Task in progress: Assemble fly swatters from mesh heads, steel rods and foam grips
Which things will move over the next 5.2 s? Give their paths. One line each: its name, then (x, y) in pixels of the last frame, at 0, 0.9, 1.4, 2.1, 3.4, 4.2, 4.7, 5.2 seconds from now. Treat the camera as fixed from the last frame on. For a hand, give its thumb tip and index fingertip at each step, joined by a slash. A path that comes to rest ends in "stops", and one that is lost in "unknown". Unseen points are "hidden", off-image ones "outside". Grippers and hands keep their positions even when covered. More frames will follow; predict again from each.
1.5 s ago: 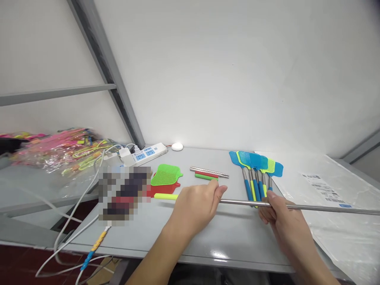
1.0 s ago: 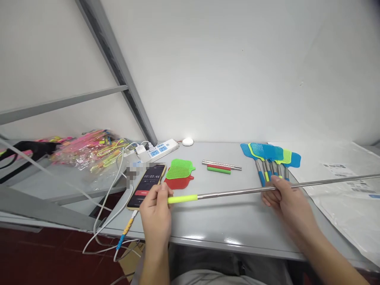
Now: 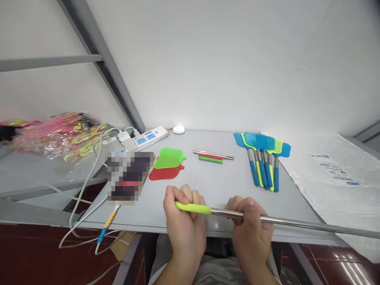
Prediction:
yellow telescopic fly swatter: (303, 225) (264, 172) (273, 182) (269, 189) (253, 187) (241, 185) (274, 172) (240, 146)
left hand: (167, 186)/(178, 206) (128, 168)/(138, 183) (133, 162)/(148, 174) (163, 173)/(178, 187) (174, 164)/(169, 179) (182, 165)/(185, 187) (247, 200)/(244, 214) (234, 182)/(232, 187)
right hand: (251, 196)/(247, 221) (293, 176)/(284, 181) (296, 176)/(285, 172) (276, 183)/(262, 178) (284, 177)/(269, 162) (270, 182)/(256, 167) (259, 180)/(242, 174) (247, 198)/(244, 184)

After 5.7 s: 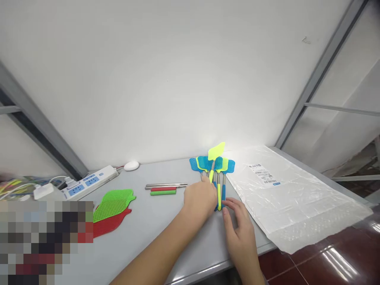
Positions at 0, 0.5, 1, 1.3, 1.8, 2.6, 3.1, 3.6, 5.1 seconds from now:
yellow telescopic fly swatter: (212, 170) (218, 173) (206, 165) (203, 164) (205, 165) (213, 169) (213, 170) (214, 172) (216, 174)
left hand: (212, 190)/(211, 193) (219, 189)/(216, 196) (204, 180)/(203, 187) (201, 183)/(200, 190) (203, 185)/(202, 191) (214, 184)/(211, 189) (214, 185)/(212, 193) (213, 205)/(215, 187) (218, 210)/(214, 184)
right hand: (225, 210)/(222, 204) (222, 209)/(223, 194) (219, 192)/(219, 197) (215, 188)/(219, 194) (215, 186)/(218, 193) (220, 187)/(221, 193) (220, 186)/(221, 192) (220, 186)/(222, 193) (214, 181)/(218, 184)

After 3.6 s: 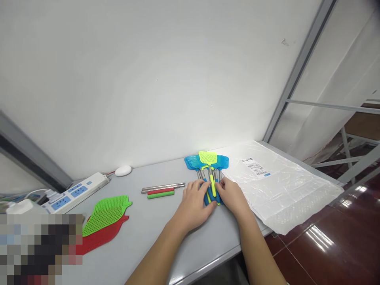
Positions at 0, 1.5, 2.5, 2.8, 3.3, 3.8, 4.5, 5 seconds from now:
green foam grip: (161, 194) (161, 194) (161, 194) (161, 194) (161, 194) (161, 194) (161, 194) (164, 209)
left hand: (213, 202)/(213, 184) (217, 205)/(211, 182) (214, 204)/(211, 187) (213, 203)/(210, 185) (213, 204)/(212, 186) (214, 201)/(210, 184) (155, 217)/(157, 205) (155, 221)/(158, 209)
right hand: (217, 183)/(220, 189) (211, 178)/(215, 180) (219, 184)/(218, 185) (219, 185)/(218, 183) (219, 186)/(219, 181) (218, 186)/(218, 182) (177, 187)/(177, 188) (170, 187)/(171, 188)

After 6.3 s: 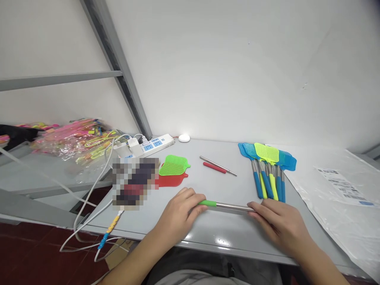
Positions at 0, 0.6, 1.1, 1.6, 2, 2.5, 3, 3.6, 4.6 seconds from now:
green mesh swatter head: (174, 165) (174, 165) (174, 165) (174, 165) (174, 165) (171, 166) (209, 138) (299, 192) (298, 196)
green foam grip: (203, 203) (184, 217) (174, 214) (178, 207) (168, 205) (165, 212) (181, 197) (218, 210) (222, 212)
telescopic steel rod: (233, 207) (214, 220) (197, 214) (190, 202) (165, 177) (160, 179) (182, 178) (239, 201) (244, 206)
left hand: (205, 206)/(206, 205) (171, 188)/(192, 199) (134, 180)/(169, 199) (159, 182)/(178, 196) (168, 193)/(175, 197) (161, 189)/(167, 198) (183, 193)/(189, 205) (227, 213)/(232, 208) (227, 216)/(232, 211)
right hand: (255, 213)/(249, 207) (228, 224)/(220, 224) (204, 214)/(201, 219) (192, 206)/(196, 207) (176, 171)/(177, 152) (170, 174)/(174, 157) (220, 140)/(218, 145) (295, 200)/(287, 217) (286, 204)/(283, 220)

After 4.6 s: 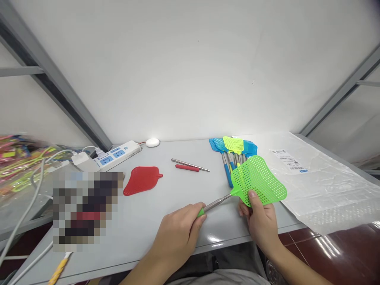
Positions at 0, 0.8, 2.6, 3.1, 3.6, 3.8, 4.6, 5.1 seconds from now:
green mesh swatter head: (258, 181) (250, 186) (265, 198) (264, 198) (304, 185) (302, 184) (321, 193) (345, 174)
green foam grip: (199, 214) (197, 216) hidden (170, 232) (142, 222) (138, 230) (155, 218) (124, 219)
telescopic steel rod: (216, 203) (212, 207) (219, 209) (228, 206) (223, 201) (223, 204) (229, 205) (238, 195)
left hand: (201, 218)/(206, 210) (201, 220)/(203, 212) (207, 213)/(209, 214) (224, 213)/(222, 221) (192, 211)/(197, 213) (186, 215)/(192, 217) (210, 210)/(200, 215) (181, 207)/(173, 212)
right hand: (249, 191)/(249, 206) (236, 195)/(238, 208) (231, 202)/(228, 215) (232, 203)/(231, 218) (264, 186)/(267, 197) (265, 184)/(269, 199) (232, 196)/(238, 221) (273, 180)/(280, 201)

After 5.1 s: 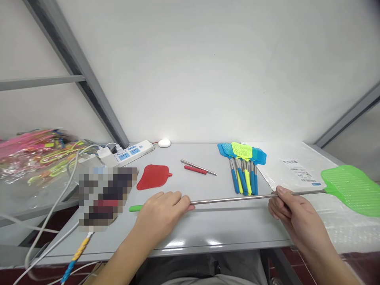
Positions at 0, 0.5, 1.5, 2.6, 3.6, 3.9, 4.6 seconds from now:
green mesh swatter head: (355, 188) hidden hidden outside outside (345, 182) (351, 197)
green foam grip: (139, 208) (135, 210) (125, 207) (175, 200) (180, 204) (163, 195) (161, 195)
telescopic steel rod: (243, 199) (271, 202) (288, 205) (269, 195) (261, 206) (236, 190) (235, 194)
left hand: (188, 205)/(180, 209) (190, 211)/(176, 214) (170, 202)/(161, 211) (177, 201)/(177, 200) (185, 205)/(183, 204) (167, 198)/(166, 194) (165, 197)/(164, 193)
right hand: (280, 188)/(286, 210) (269, 189)/(274, 214) (277, 191)/(290, 216) (261, 191)/(260, 201) (239, 205)/(233, 203) (249, 196)/(244, 195) (264, 191)/(260, 191)

